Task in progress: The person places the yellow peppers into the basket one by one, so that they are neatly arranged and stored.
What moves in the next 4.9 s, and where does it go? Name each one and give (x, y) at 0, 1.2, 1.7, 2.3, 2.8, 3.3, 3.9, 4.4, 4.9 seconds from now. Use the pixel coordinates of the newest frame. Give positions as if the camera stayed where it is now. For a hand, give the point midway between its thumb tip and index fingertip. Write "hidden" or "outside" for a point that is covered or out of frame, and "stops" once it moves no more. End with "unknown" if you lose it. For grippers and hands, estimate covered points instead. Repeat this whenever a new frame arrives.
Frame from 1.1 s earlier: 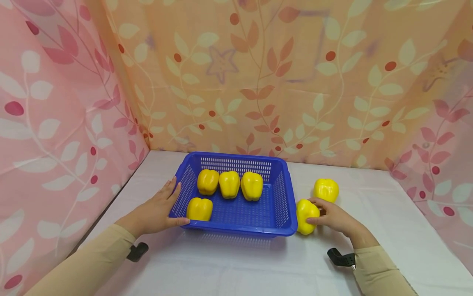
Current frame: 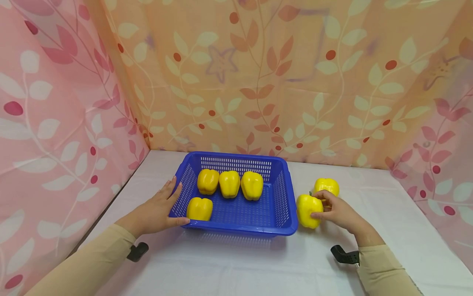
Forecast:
yellow bell pepper: (309, 211) (308, 179) (291, 172) (264, 176) (247, 181) (236, 188) (229, 197) (229, 206) (231, 212)
right hand: (312, 206) (310, 176) (291, 169) (264, 171) (246, 176) (234, 184) (227, 193) (226, 201) (227, 209)

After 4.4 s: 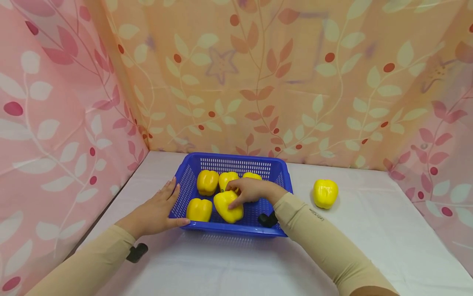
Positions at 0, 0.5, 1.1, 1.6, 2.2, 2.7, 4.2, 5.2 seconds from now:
right hand: (226, 202) (227, 210) (229, 210) (229, 211) (231, 208) (234, 197) (287, 174) (328, 175)

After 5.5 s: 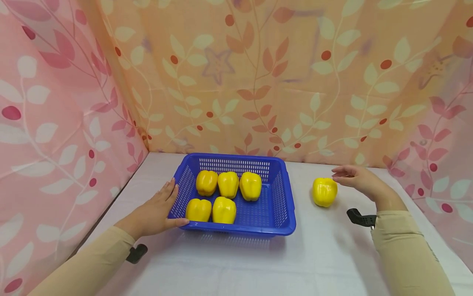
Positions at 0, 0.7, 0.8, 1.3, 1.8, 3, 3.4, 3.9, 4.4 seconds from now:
yellow bell pepper: (324, 192) (324, 192) (324, 192) (324, 192) (324, 192) (324, 193) (327, 188) (325, 177) (314, 170)
right hand: (334, 175) (337, 181) (336, 181) (332, 182) (328, 185) (328, 187) (331, 183) (329, 172) (318, 165)

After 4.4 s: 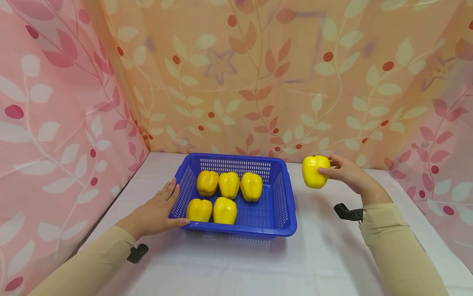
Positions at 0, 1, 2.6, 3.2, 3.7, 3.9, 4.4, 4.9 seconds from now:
yellow bell pepper: (316, 171) (281, 173) (248, 198) (249, 208) (251, 211) (251, 212) (251, 212) hidden
right hand: (319, 166) (282, 168) (245, 192) (247, 202) (249, 207) stops

